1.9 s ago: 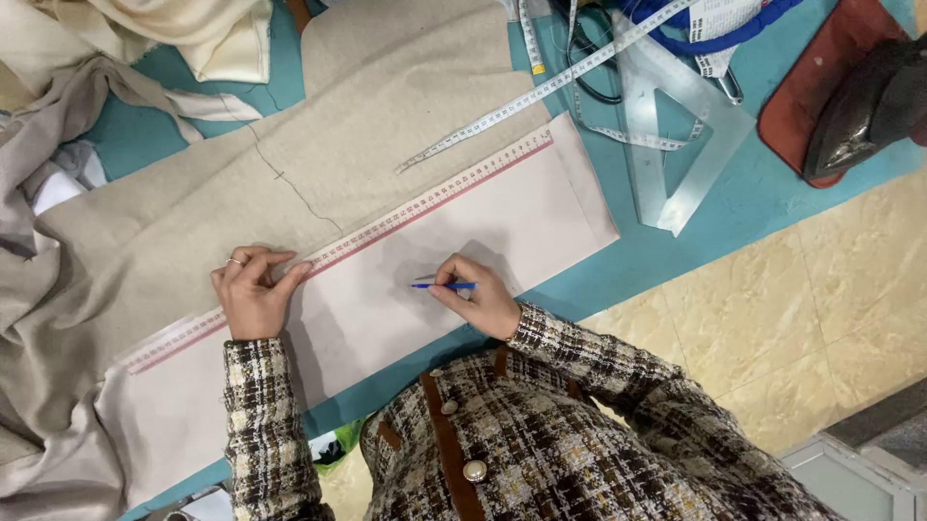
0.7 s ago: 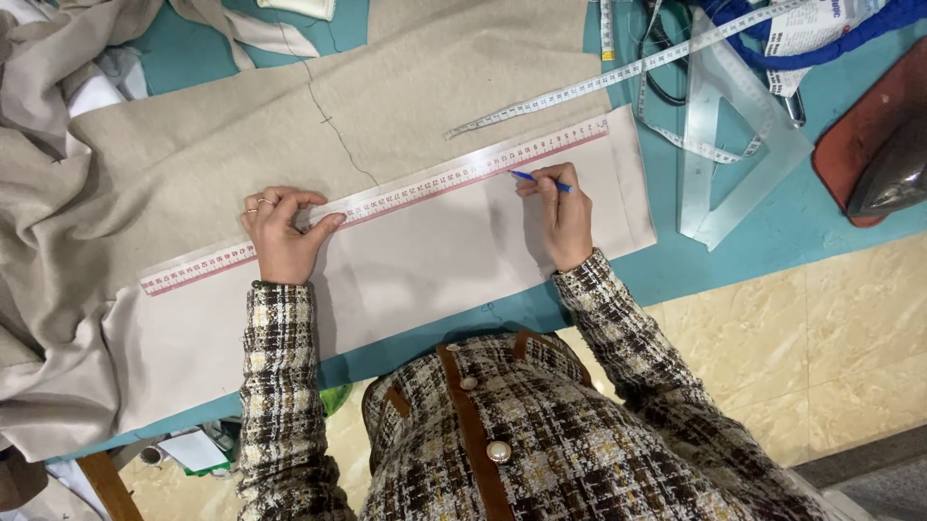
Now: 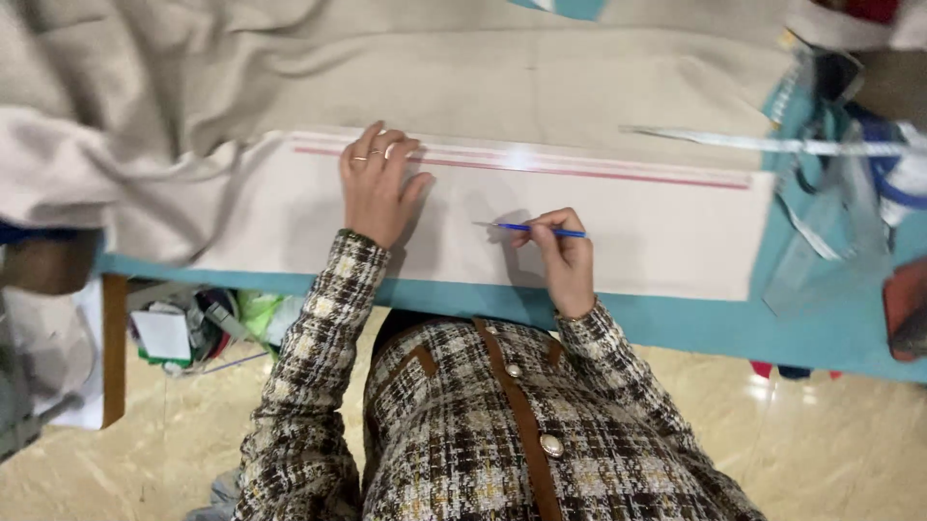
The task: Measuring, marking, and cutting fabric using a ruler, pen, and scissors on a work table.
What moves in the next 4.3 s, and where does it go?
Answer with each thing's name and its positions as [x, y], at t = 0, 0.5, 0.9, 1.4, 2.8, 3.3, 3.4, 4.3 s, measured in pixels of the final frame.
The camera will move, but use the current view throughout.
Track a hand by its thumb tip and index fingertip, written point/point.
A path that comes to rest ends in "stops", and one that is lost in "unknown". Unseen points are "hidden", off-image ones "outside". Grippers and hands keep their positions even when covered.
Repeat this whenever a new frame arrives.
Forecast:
long clear ruler with red markings: [521, 159] [521, 159] [521, 159] [532, 159] [599, 293] [596, 291] [596, 291] [617, 296]
blue pen: [536, 229] [344, 153] [339, 156] [443, 230] [616, 371] [619, 364] [618, 361] [692, 224]
left hand: [432, 176]/[419, 147] [292, 180]/[300, 149] [298, 170]/[306, 151] [374, 164]/[349, 121] [639, 262]/[641, 202] stops
right hand: [536, 224]/[528, 225] [339, 147]/[345, 148] [333, 150]/[340, 153] [428, 222]/[419, 232] [608, 353]/[596, 361] [610, 355]/[597, 365] [610, 357]/[601, 359] [683, 213]/[678, 199]

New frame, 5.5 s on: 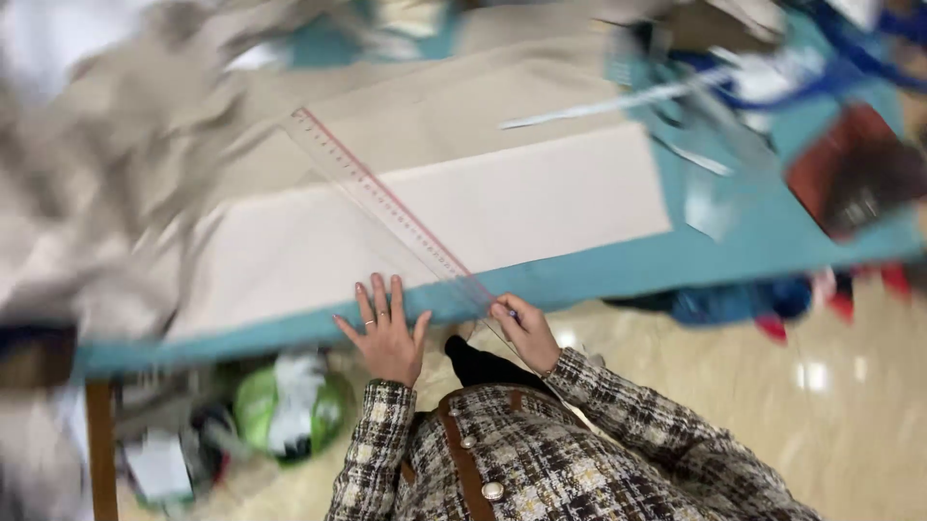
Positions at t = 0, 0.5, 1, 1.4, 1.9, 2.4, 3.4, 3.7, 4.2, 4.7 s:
long clear ruler with red markings: [437, 269] [326, 504] outside outside outside outside outside outside outside outside
blue pen: [511, 313] [382, 478] outside outside outside outside outside outside outside outside
left hand: [430, 309]/[394, 273] outside outside outside outside outside outside outside outside outside
right hand: [494, 308]/[488, 315] [366, 487]/[374, 492] outside outside outside outside outside outside outside outside

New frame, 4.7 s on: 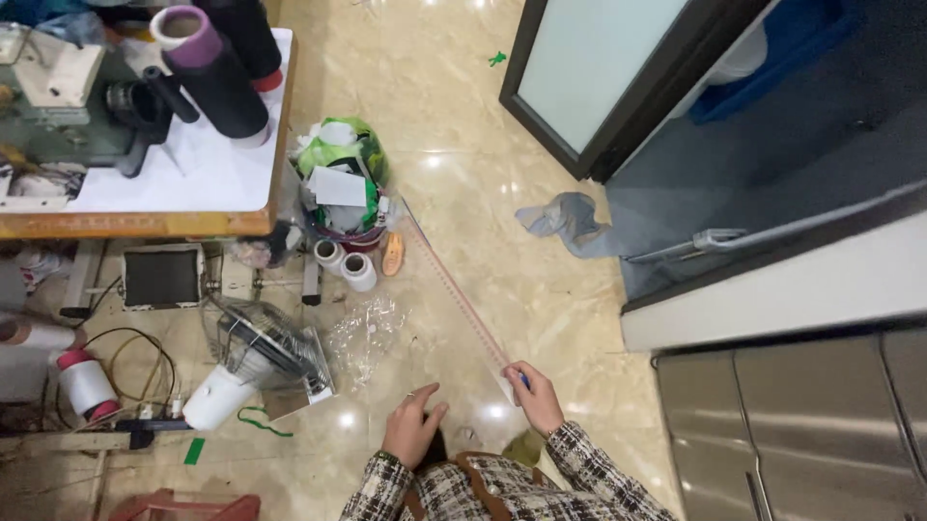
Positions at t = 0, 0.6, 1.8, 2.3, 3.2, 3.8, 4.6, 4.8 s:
long clear ruler with red markings: [485, 347] [488, 140] outside outside outside outside outside outside
blue pen: [523, 379] [520, 164] outside outside outside outside outside outside
left hand: [444, 404]/[437, 385] [462, 154]/[455, 150] outside outside outside outside outside outside
right hand: [509, 371]/[502, 377] [510, 155]/[501, 165] outside outside outside outside outside outside

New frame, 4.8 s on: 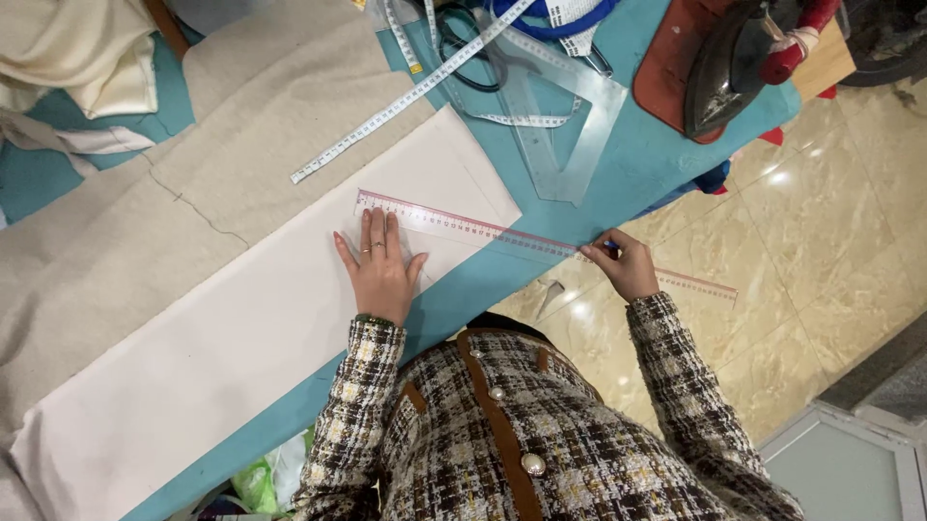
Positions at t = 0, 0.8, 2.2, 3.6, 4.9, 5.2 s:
long clear ruler with red markings: [546, 249] [544, 252] [538, 255] [490, 269] outside outside
blue pen: [610, 247] [607, 245] [403, 190] [548, 265] [88, 412] [84, 409]
left hand: [430, 252]/[391, 214] [428, 253]/[395, 215] [446, 261]/[423, 213] [393, 272]/[337, 274] [151, 504]/[121, 484] [142, 510]/[114, 490]
right hand: [582, 251]/[594, 250] [582, 251]/[595, 249] [400, 186]/[393, 184] [533, 285]/[524, 253] [92, 409]/[77, 407] [88, 407]/[71, 406]

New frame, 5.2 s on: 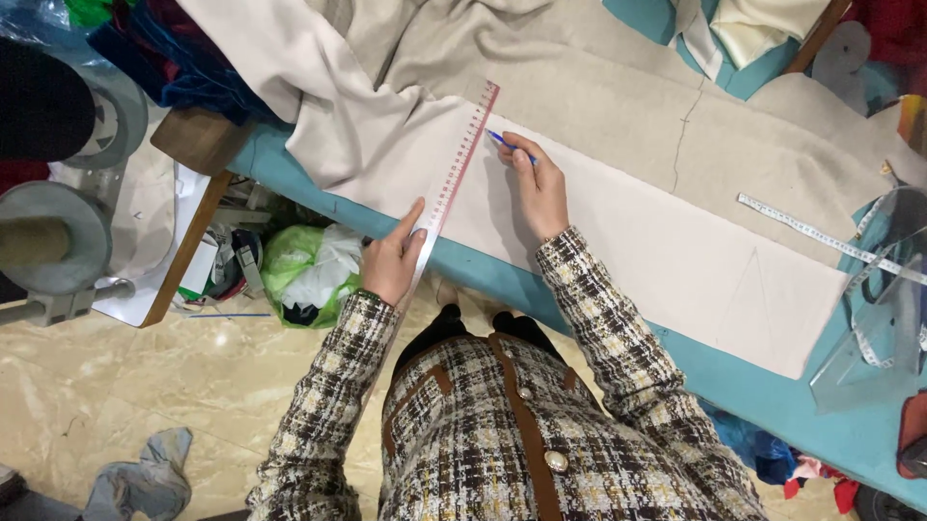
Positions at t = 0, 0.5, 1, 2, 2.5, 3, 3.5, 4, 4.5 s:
long clear ruler with red markings: [417, 265] [417, 263] [419, 262] [629, 166] [726, 121] [687, 105] stops
blue pen: [511, 146] [503, 145] [582, 220] [739, 369] [753, 381] [765, 391] [791, 344] [780, 315] [784, 266]
right hand: [521, 150]/[505, 134] [510, 149]/[497, 133] [477, 198]/[471, 184] [742, 354]/[735, 333] [836, 410]/[822, 388] [773, 388]/[764, 377] [794, 335]/[785, 337] [783, 305]/[777, 310] [785, 253]/[778, 258]

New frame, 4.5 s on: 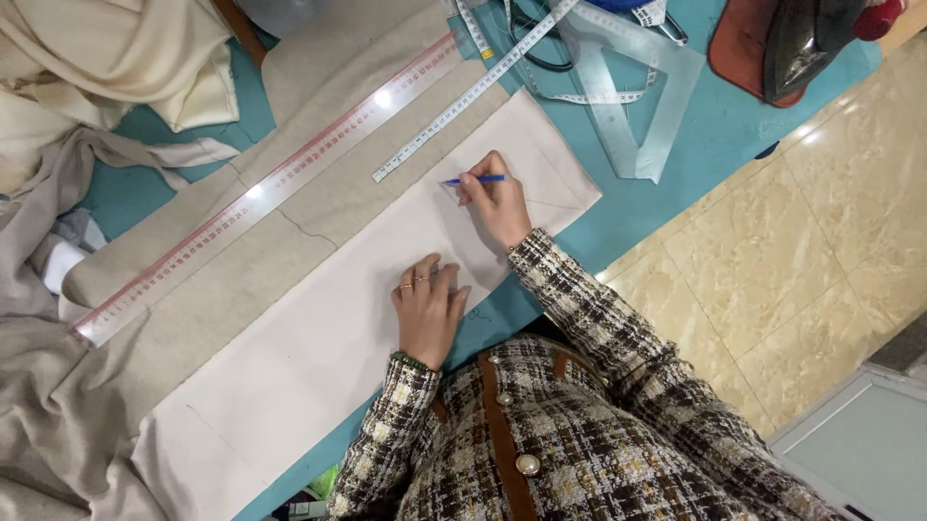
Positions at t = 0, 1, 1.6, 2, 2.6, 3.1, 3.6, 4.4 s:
blue pen: [477, 179] [529, 199] [567, 187] [569, 202] [531, 194] [539, 220] [597, 267] [682, 211]
left hand: [468, 291]/[455, 271] [467, 291]/[455, 270] [466, 291]/[455, 271] [466, 292]/[455, 273] [467, 292]/[456, 271] [379, 232]/[372, 220] [314, 180]/[247, 163] [460, 192]/[474, 202]
right hand: [463, 175]/[468, 179] [515, 192]/[520, 196] [555, 177]/[556, 182] [557, 193]/[560, 198] [520, 188]/[524, 193] [531, 211]/[527, 221] [585, 265]/[566, 261] [639, 211]/[665, 174]

